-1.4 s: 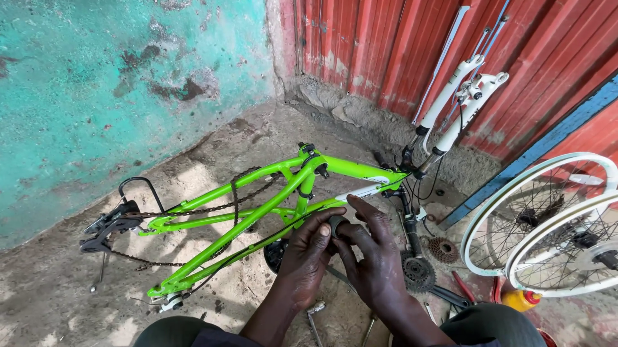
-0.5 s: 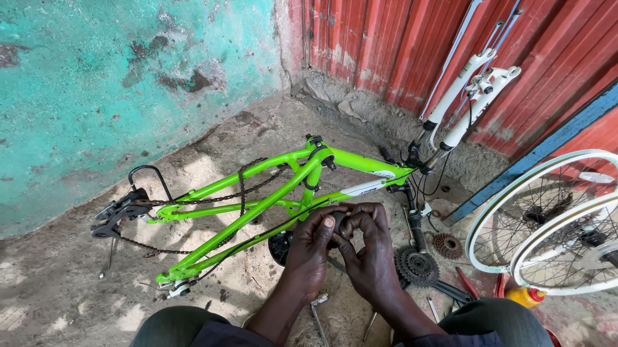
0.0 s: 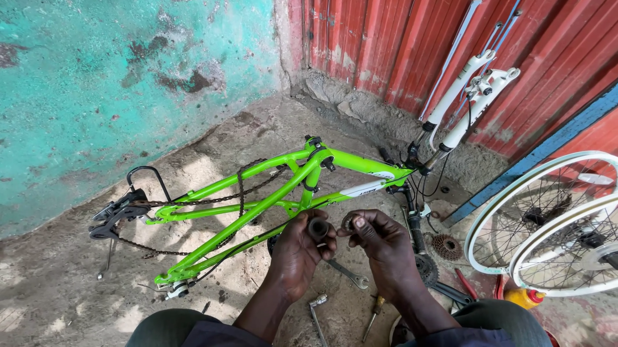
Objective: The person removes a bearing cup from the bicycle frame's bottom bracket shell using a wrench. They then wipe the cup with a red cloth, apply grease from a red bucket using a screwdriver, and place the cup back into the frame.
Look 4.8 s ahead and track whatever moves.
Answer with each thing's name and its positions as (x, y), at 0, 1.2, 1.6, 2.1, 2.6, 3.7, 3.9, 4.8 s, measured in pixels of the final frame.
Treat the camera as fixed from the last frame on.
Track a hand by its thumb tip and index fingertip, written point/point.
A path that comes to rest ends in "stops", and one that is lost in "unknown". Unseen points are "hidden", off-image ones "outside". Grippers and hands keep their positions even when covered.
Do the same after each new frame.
caged ball bearing ring: (351, 223) (348, 231) (347, 230) (363, 218) (366, 218) (332, 261) (331, 272) (360, 255)
left hand: (303, 216)/(324, 216) (344, 236)/(337, 238) (341, 234)/(335, 235) (314, 220)/(334, 211) (315, 221)/(335, 212) (317, 234)/(325, 222) (316, 238)/(319, 226) (307, 222)/(331, 204)
right hand: (357, 224)/(350, 221) (361, 221)/(351, 234) (367, 221)/(346, 230) (377, 219)/(366, 215) (381, 218)/(369, 216) (339, 266)/(322, 243) (331, 259)/(318, 241) (364, 239)/(354, 237)

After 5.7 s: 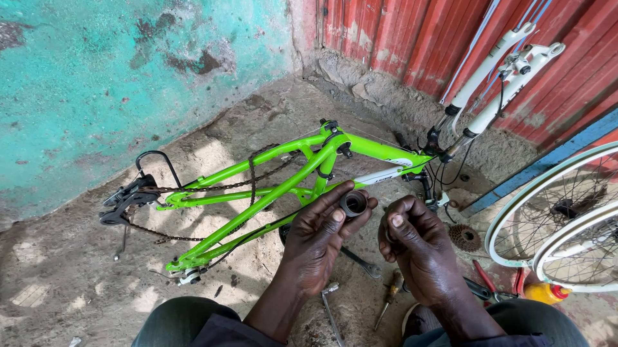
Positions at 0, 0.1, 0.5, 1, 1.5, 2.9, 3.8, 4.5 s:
dark metal bearing cup: (353, 203) (353, 203) (354, 207) (350, 210) (364, 218) (356, 221) (351, 211) (353, 201)
caged ball bearing ring: hidden hidden hidden (397, 242) hidden hidden (378, 251) (398, 245)
left hand: (344, 213)/(352, 185) (342, 214)/(352, 185) (340, 213)/(353, 184) (333, 215)/(349, 189) (361, 229)/(366, 204) (340, 207)/(367, 211) (346, 212)/(363, 197) (347, 212)/(354, 178)
right hand: (393, 218)/(394, 222) (391, 221)/(390, 222) (387, 224)/(380, 213) (375, 244)/(375, 227) (365, 239)/(370, 235) (361, 243)/(372, 228) (366, 227)/(363, 225) (399, 214)/(390, 229)

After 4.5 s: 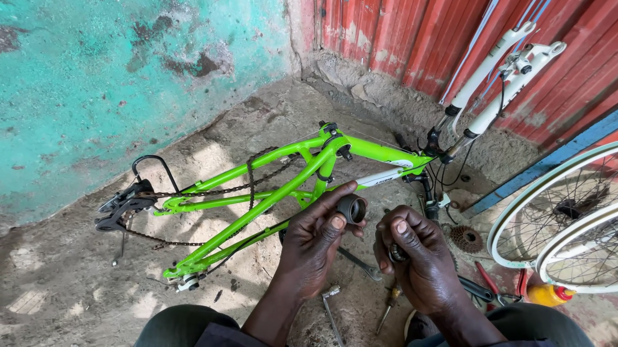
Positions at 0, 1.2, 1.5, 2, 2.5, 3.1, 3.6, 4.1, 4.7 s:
dark metal bearing cup: (351, 208) (321, 229) (338, 242) hidden hidden hidden (356, 214) (392, 202) (420, 216)
caged ball bearing ring: (397, 253) (383, 217) (376, 224) (363, 215) (358, 219) (372, 222) (398, 206) (424, 202) hidden
left hand: (345, 220)/(352, 185) (349, 224)/(343, 217) (373, 243)/(375, 220) (354, 224)/(357, 214) (349, 220)/(358, 209) (367, 227)/(371, 215) (358, 220)/(359, 202) (393, 230)/(401, 184) (422, 221)/(421, 203)
right hand: (397, 220)/(389, 236) (400, 226)/(391, 201) (384, 233)/(377, 215) (397, 226)/(385, 209) (396, 223)/(384, 209) (378, 229)/(377, 224) (411, 209)/(402, 203) (431, 199)/(421, 187) (591, 205)/(576, 206)

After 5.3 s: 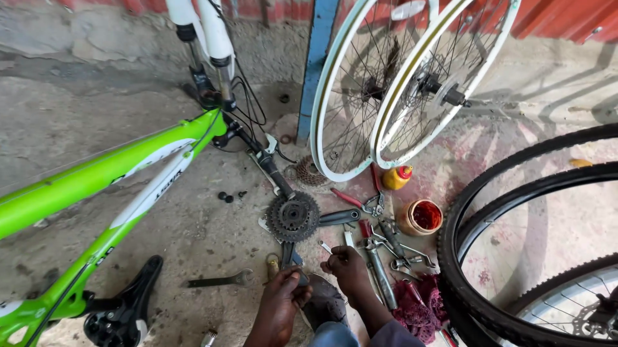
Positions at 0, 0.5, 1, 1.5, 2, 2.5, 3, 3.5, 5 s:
dark metal bearing cup: (300, 280) (307, 274) (305, 274) (342, 276) (270, 323) outside hidden hidden outside
dark red cloth: (419, 307) (419, 307) (419, 307) (419, 307) (427, 305) outside hidden outside hidden
left hand: (295, 276)/(300, 269) (302, 274)/(305, 265) (299, 275)/(302, 265) (340, 278)/(346, 265) (338, 296)/(344, 280) outside outside outside outside
right hand: (333, 259)/(332, 253) (332, 238)/(332, 234) (339, 216)/(339, 213) (369, 257)/(372, 256) (423, 311)/(432, 311) (488, 315)/(444, 293) outside outside outside

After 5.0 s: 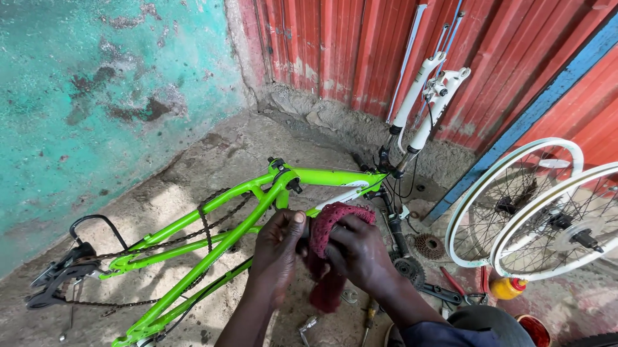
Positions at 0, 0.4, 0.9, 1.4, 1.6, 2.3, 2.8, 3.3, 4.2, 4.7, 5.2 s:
dark metal bearing cup: (306, 227) (308, 228) (310, 229) (306, 231) (307, 232) (312, 236) (309, 232) (329, 239) (327, 238) (283, 235) (262, 226)
dark red cloth: (330, 246) (325, 268) (317, 289) (354, 251) (354, 251) (351, 253) (350, 257) (328, 274) (343, 253) (304, 277) (276, 263)
rusty bottom bracket spindle: (295, 186) (295, 186) (295, 186) (295, 186) (295, 186) (295, 186) (295, 186) (295, 186) (295, 186) (295, 186) (294, 200)
left hand: (301, 217)/(303, 231) (312, 230)/(312, 232) (309, 236)/(316, 220) (295, 245)/(308, 210) (298, 247)/(309, 213) (308, 256)/(305, 222) (310, 254)/(301, 220) (331, 255)/(331, 227) (311, 234)/(341, 227) (266, 228)/(288, 232) (250, 221)/(270, 216)
right hand: (327, 247)/(328, 242) (322, 252)/(321, 253) (323, 244)/(311, 235) (369, 221)/(357, 205) (373, 216)/(359, 206) (374, 216)/(356, 206) (377, 215)/(363, 207) (335, 242)/(332, 232) (358, 212)/(348, 205) (329, 206)/(324, 213) (300, 183)/(298, 201)

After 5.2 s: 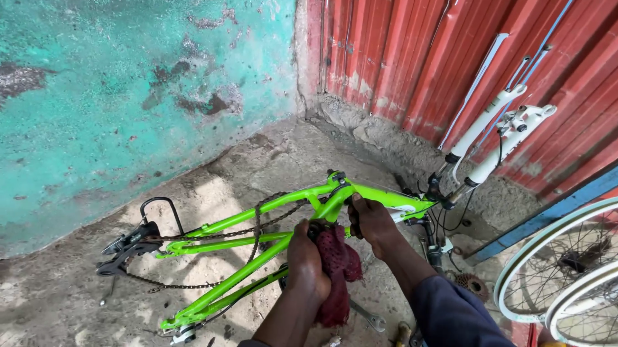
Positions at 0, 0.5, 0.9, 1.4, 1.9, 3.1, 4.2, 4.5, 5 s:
dark red cloth: (336, 270) (326, 272) (331, 281) (361, 299) (363, 296) (343, 282) (345, 315) (374, 309) (355, 293)
rusty bottom bracket spindle: (353, 210) (366, 221) (382, 230) (395, 240) (397, 239) (398, 240) (412, 227) (412, 236) (416, 244)
left hand: (304, 222)/(324, 221) (301, 224)/(313, 218) (321, 215)/(335, 234) (383, 248)/(386, 242) (379, 250)/(384, 234) (349, 224)/(354, 237) (368, 260)/(383, 253) (388, 244)/(396, 245) (350, 222)/(357, 228)
right hand: (357, 194)/(352, 212) (375, 224)/(371, 246) (398, 237)/(389, 260) (398, 259)/(391, 269) (391, 262)/(395, 261) (405, 256)/(395, 254) (424, 243)/(397, 254) (408, 252)/(391, 257) (413, 255)/(408, 247)

